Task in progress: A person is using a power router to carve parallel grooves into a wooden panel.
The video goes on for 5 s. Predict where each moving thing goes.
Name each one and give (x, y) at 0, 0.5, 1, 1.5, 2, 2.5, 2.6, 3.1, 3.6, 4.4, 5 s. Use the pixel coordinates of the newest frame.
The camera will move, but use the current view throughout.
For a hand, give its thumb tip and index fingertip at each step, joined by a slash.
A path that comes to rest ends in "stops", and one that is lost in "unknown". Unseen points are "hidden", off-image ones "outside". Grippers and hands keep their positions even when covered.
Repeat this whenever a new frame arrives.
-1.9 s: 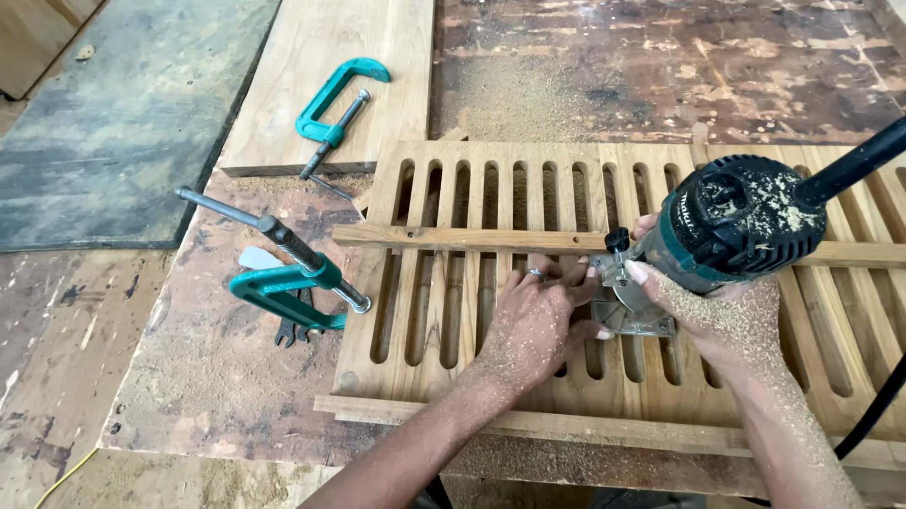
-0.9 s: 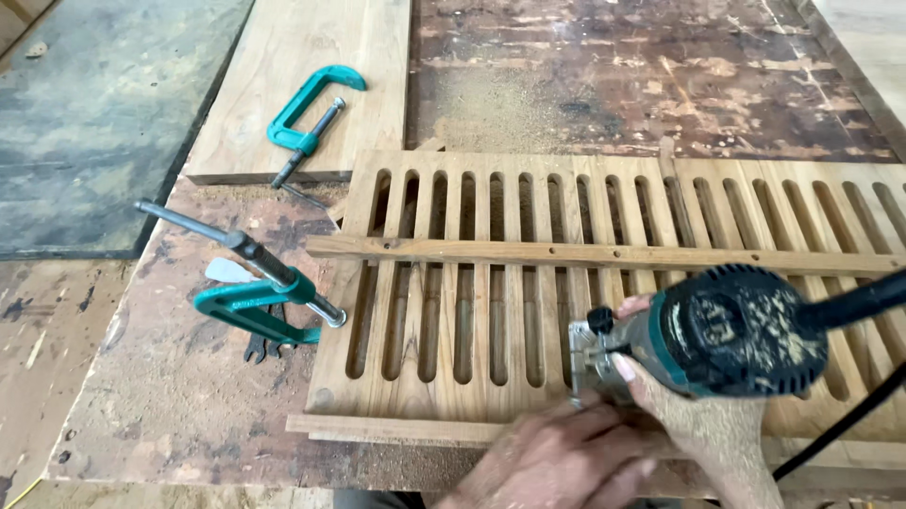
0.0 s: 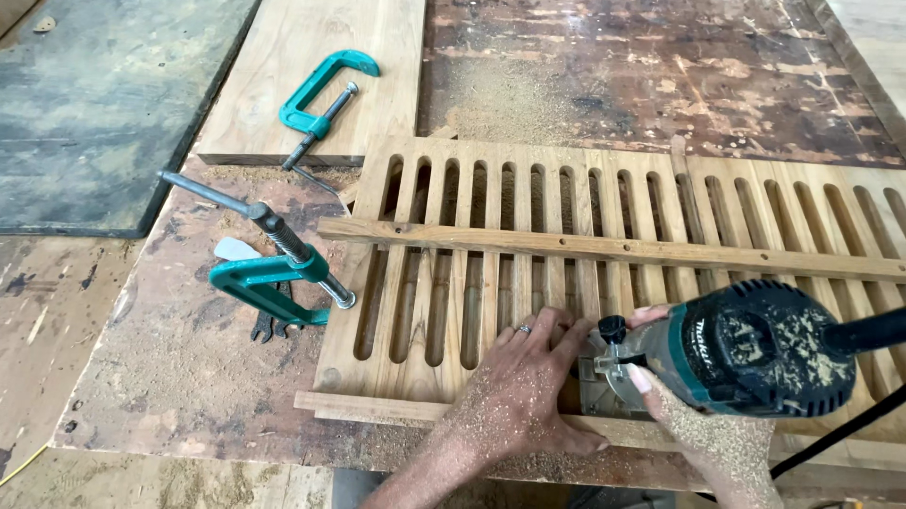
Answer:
teal and black Makita trim router: (712, 353) (705, 356) (690, 285) (689, 246) (683, 240) (687, 239) (685, 244) (709, 320) (701, 285) (676, 204) (717, 227)
left hand: (600, 455)/(593, 316) (597, 455)/(582, 322) (605, 455)/(572, 301) (604, 455)/(570, 296) (597, 395)/(573, 284) (607, 392)/(580, 282) (603, 390)/(581, 284) (602, 440)/(586, 342) (596, 375)/(588, 296) (614, 333)/(594, 293) (657, 357)/(640, 321)
right hand: (630, 364)/(637, 327) (621, 360)/(631, 326) (612, 301)/(637, 264) (612, 258)/(626, 243) (611, 256)/(626, 239) (620, 266)/(639, 237) (619, 267)/(635, 241) (624, 339)/(637, 306) (621, 304)/(642, 270) (627, 209)/(668, 178) (672, 230)/(700, 197)

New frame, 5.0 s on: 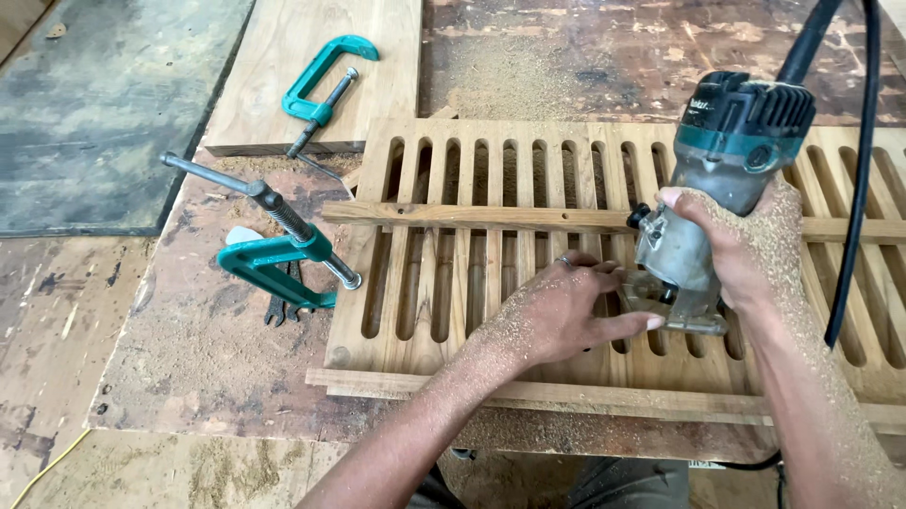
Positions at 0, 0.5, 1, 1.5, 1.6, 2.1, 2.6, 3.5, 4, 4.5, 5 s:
teal and black Makita trim router: (716, 191) (747, 231) (746, 256) (732, 245) (743, 243) (728, 225) (716, 222) (731, 237) (629, 303) (645, 309) (743, 277)
left hand: (655, 324)/(641, 291) (639, 355)/(629, 283) (633, 351)/(620, 276) (626, 334)/(611, 270) (625, 330)/(612, 268) (621, 308)/(605, 249) (624, 306)/(609, 248) (628, 330)/(621, 267) (631, 381)/(614, 290) (593, 365)/(620, 324) (634, 428)/(615, 278)
right hand: (671, 198)/(701, 163) (670, 244)/(686, 234) (664, 265)/(681, 252) (664, 253)/(678, 235) (692, 251)/(683, 240) (678, 237)/(674, 220) (655, 231)/(672, 202) (666, 249)/(686, 226) unknown

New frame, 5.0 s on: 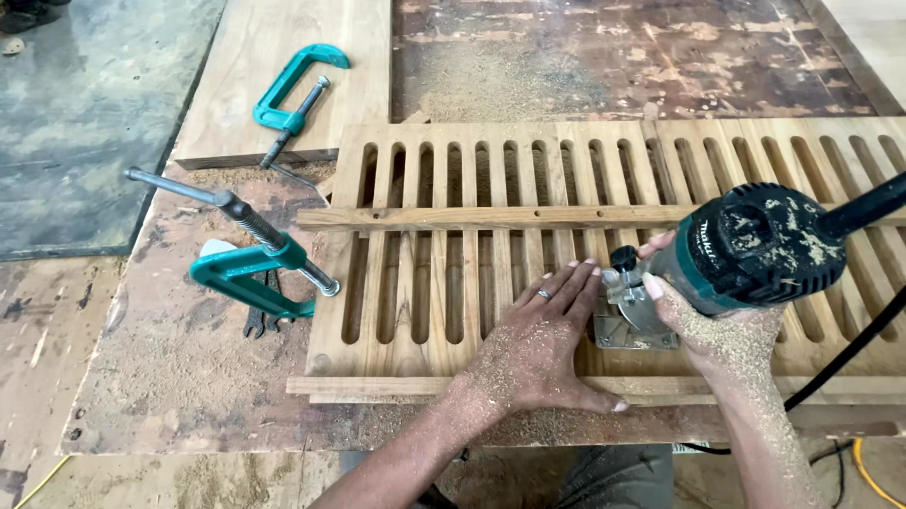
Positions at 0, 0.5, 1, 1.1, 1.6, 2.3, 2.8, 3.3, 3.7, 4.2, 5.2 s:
teal and black Makita trim router: (719, 263) (724, 283) (719, 263) (719, 259) (714, 260) (735, 302) (727, 308) (728, 311) (720, 311) (718, 307) (698, 220)
left hand: (624, 415)/(599, 271) (622, 411)/(608, 288) (661, 451)/(699, 375) (650, 450)/(701, 374) (587, 414)/(570, 345) (614, 411)/(604, 286) (612, 412)/(599, 290) (610, 413)/(592, 292) (612, 407)/(591, 294) (612, 413)/(584, 286) (623, 420)/(580, 269)
right hand: (644, 278)/(678, 240) (649, 296)/(658, 268) (646, 279)/(655, 251) (647, 274)/(661, 244) (641, 278)/(665, 243) (653, 313)/(666, 280) (653, 324)/(680, 270) (653, 324)/(673, 276) (644, 327)/(652, 266) (656, 326)/(690, 272) (632, 246)/(662, 206)

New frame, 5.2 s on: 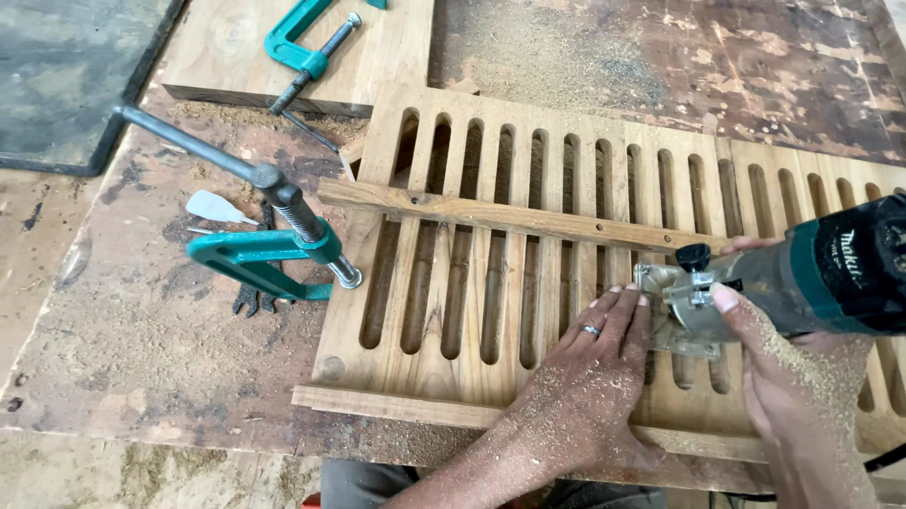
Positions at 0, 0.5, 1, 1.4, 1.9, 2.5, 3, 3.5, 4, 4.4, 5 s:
teal and black Makita trim router: (804, 280) (795, 267) (798, 260) (803, 259) (810, 255) (835, 329) (835, 369) (823, 337) (828, 360) (849, 387) (824, 367)
left hand: (671, 482)/(644, 305) (668, 478)/(642, 306) (667, 481)/(645, 300) (658, 372)/(646, 288) (633, 357)/(656, 293) (724, 484)/(685, 343) (713, 504)/(677, 382) outside/(772, 461) (624, 460)/(590, 419) (618, 456)/(588, 408) (642, 454)/(604, 394)
right hand: (709, 290)/(756, 252) (709, 276)/(749, 243) (709, 273)/(745, 233) (710, 265)/(738, 246) (726, 281)/(748, 233) (736, 340)/(764, 297) (739, 381)/(762, 335) (731, 358)/(757, 314) (734, 376)/(760, 329) (747, 403)/(777, 359) (728, 381)/(746, 328)

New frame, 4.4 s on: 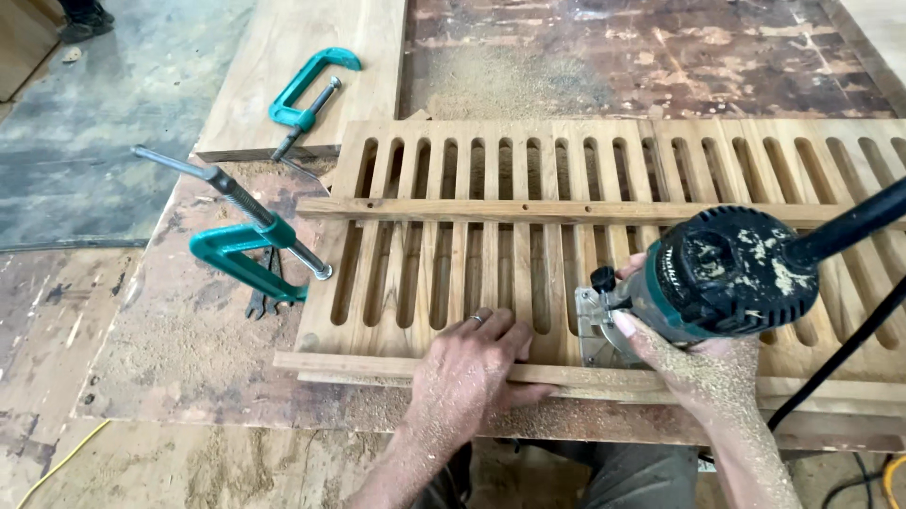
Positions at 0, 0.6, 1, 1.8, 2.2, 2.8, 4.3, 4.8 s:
teal and black Makita trim router: (689, 287) (684, 280) (670, 223) (670, 191) (672, 195) (692, 264) (698, 178) (718, 213)
left hand: (552, 398)/(517, 355) (564, 388)/(527, 340) (573, 319)/(555, 250) (575, 285)/(571, 239) (589, 291)/(573, 237) (591, 352)/(590, 283) (641, 309)/(619, 276) (632, 343)/(623, 281)
right hand: (615, 316)/(633, 275) (614, 307)/(624, 260) (595, 250)/(615, 211) (599, 223)/(615, 188) (607, 209)/(633, 175) (630, 279)/(634, 250) (629, 178)/(632, 187) (663, 210)/(688, 184)

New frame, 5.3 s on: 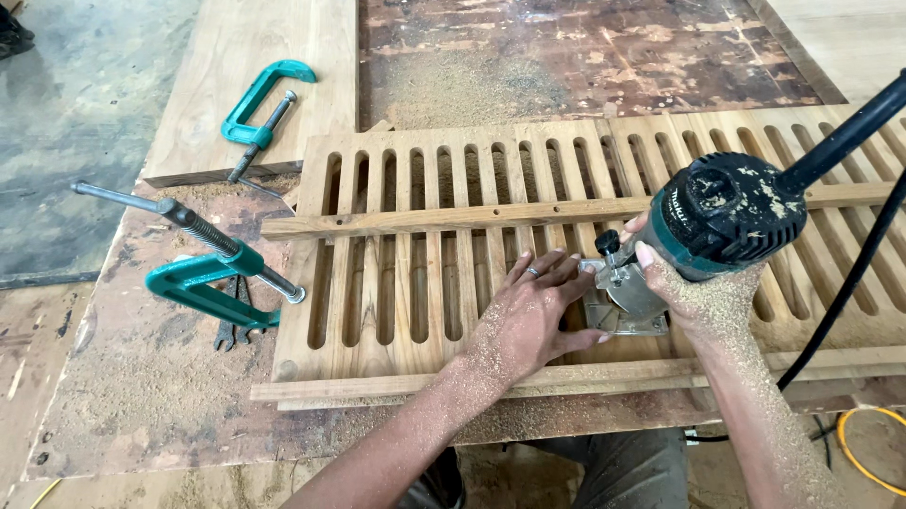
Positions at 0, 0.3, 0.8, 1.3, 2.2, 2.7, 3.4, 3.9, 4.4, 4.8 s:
teal and black Makita trim router: (694, 233) (696, 232) (693, 229) (686, 207) (676, 188) (671, 187) (688, 185) (698, 234) (716, 274) (691, 224)
left hand: (603, 338)/(596, 273) (599, 335)/(592, 271) (598, 331)/(586, 267) (592, 308)/(582, 259) (591, 292)/(572, 244) (589, 292)/(570, 241) (597, 293)/(581, 242) (593, 315)/(590, 274) (603, 346)/(596, 320) (653, 415)/(685, 361)
right hand: (638, 242)/(653, 221) (632, 239)/(656, 215) (632, 236)/(651, 213) (624, 213)/(639, 201) (622, 198)/(640, 172) (617, 196)/(628, 187) (615, 202)/(639, 169) (631, 244)/(659, 213) (641, 283)/(652, 261) (628, 239)/(653, 212)

